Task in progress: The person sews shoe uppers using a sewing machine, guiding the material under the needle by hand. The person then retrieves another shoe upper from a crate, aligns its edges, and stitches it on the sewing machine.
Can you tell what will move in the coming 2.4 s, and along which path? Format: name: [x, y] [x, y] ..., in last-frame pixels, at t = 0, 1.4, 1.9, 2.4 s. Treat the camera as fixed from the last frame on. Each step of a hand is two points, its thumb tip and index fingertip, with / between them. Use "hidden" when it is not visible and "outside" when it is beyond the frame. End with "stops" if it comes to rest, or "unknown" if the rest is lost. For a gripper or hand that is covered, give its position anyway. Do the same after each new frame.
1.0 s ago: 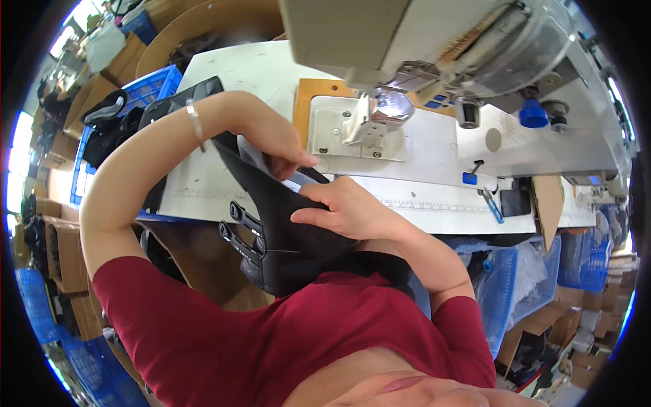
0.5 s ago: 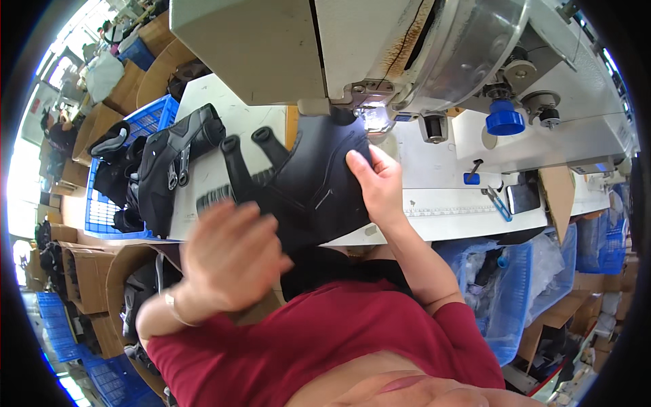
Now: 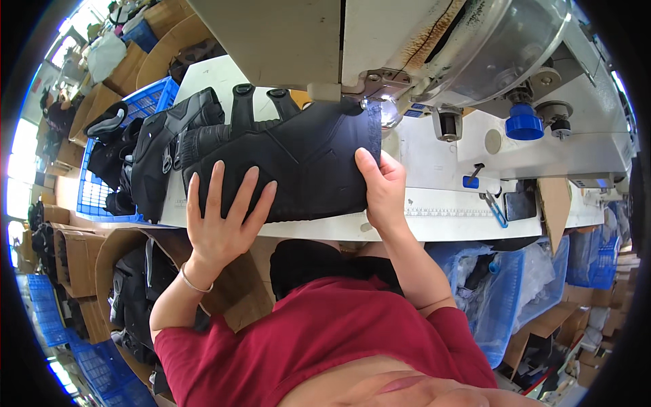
black shoe upper with two straps: [283, 165] [289, 163] [289, 116] [282, 104]
left hand: [253, 200]/[268, 183] [255, 199]/[269, 177] [255, 148]/[270, 102] [262, 124]/[270, 85]
right hand: [360, 149]/[347, 151] [362, 202]/[355, 191] [370, 153]/[363, 141] [403, 180]/[398, 175]

